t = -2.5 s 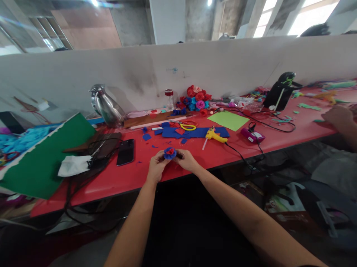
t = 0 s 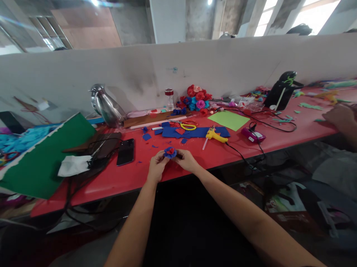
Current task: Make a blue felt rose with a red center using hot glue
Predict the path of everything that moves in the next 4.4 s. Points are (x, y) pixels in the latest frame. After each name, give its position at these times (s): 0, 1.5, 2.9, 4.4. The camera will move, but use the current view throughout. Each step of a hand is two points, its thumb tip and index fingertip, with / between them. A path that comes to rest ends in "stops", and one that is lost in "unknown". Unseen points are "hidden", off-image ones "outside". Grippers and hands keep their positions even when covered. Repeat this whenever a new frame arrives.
blue felt rose with red center: (170, 153) (165, 151) (169, 125) (171, 126)
left hand: (172, 155)/(171, 154) (165, 154)/(165, 153) (171, 125)/(170, 127) (172, 127)/(171, 128)
right hand: (171, 158)/(169, 157) (170, 153)/(171, 158) (168, 128)/(169, 128) (171, 129)/(170, 132)

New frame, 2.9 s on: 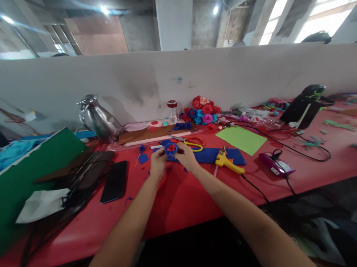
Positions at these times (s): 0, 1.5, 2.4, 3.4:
right hand: (169, 154)/(171, 153) (174, 153)/(172, 156) (171, 155)/(170, 156) (175, 158)/(171, 161)

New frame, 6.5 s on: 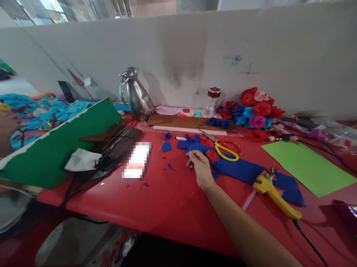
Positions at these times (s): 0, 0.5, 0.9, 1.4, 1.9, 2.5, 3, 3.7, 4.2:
blue felt rose with red center: (195, 151) (195, 150) (203, 142) (193, 141) (193, 138) (195, 139) stops
right hand: (189, 152)/(187, 157) (189, 152)/(187, 157) (196, 148)/(194, 153) (190, 150)/(188, 155) (195, 148)/(195, 146) (196, 147)/(195, 148) (197, 146)/(198, 150) stops

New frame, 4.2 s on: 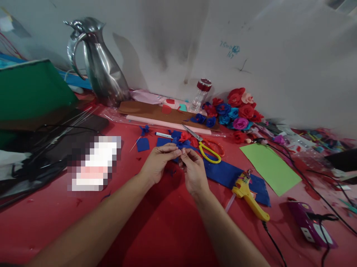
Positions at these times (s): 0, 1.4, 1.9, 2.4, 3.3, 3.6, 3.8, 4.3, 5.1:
blue felt rose with red center: (184, 141) (183, 144) (185, 146) (184, 144) (189, 146) (185, 149) (186, 157) (186, 161) (151, 128)
left hand: (186, 153)/(180, 153) (185, 151)/(179, 156) (188, 153)/(181, 157) (185, 152)/(180, 156) (190, 156)/(184, 160) (191, 161)/(186, 161) (190, 160)/(187, 163) (191, 157)/(187, 164) (164, 135)/(163, 142)

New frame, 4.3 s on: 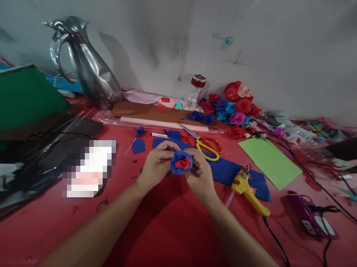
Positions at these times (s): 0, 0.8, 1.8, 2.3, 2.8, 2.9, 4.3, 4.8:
blue felt rose with red center: (181, 162) (144, 130) (164, 137) (168, 142) (158, 138) (155, 136) (165, 140) (166, 141)
blue felt petal: (139, 146) (139, 146) (139, 146) (139, 146) (139, 146) (140, 147) (176, 160) (179, 158)
left hand: (185, 158)/(182, 165) (158, 136)/(158, 143) (171, 145)/(168, 154) (181, 154)/(173, 152) (168, 144)/(163, 145) (162, 142)/(158, 143) (177, 152)/(175, 151) (182, 153)/(179, 154)
right hand: (183, 166)/(180, 158) (191, 153)/(190, 153) (190, 159)/(189, 161) (184, 159)/(184, 156) (185, 157)/(185, 155) (186, 156)/(187, 153) (169, 167)/(175, 158) (181, 157)/(183, 159)

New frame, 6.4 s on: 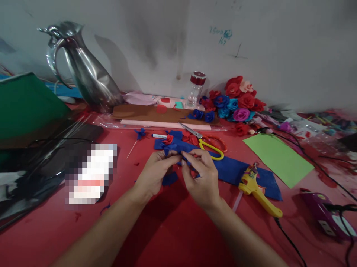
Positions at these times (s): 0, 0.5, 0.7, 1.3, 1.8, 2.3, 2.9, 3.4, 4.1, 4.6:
blue felt rose with red center: (168, 142) (169, 142) (168, 142) (169, 143) (169, 143) (170, 143) (169, 143) (172, 145) (174, 146) (177, 148)
right hand: (186, 162)/(178, 152) (186, 162)/(176, 152) (185, 163)/(177, 152) (185, 162)/(179, 152) (186, 163)/(178, 153) (185, 162)/(178, 154) (185, 162)/(177, 156) (186, 159)/(178, 158) (185, 160)/(179, 161) (187, 162)/(184, 163)

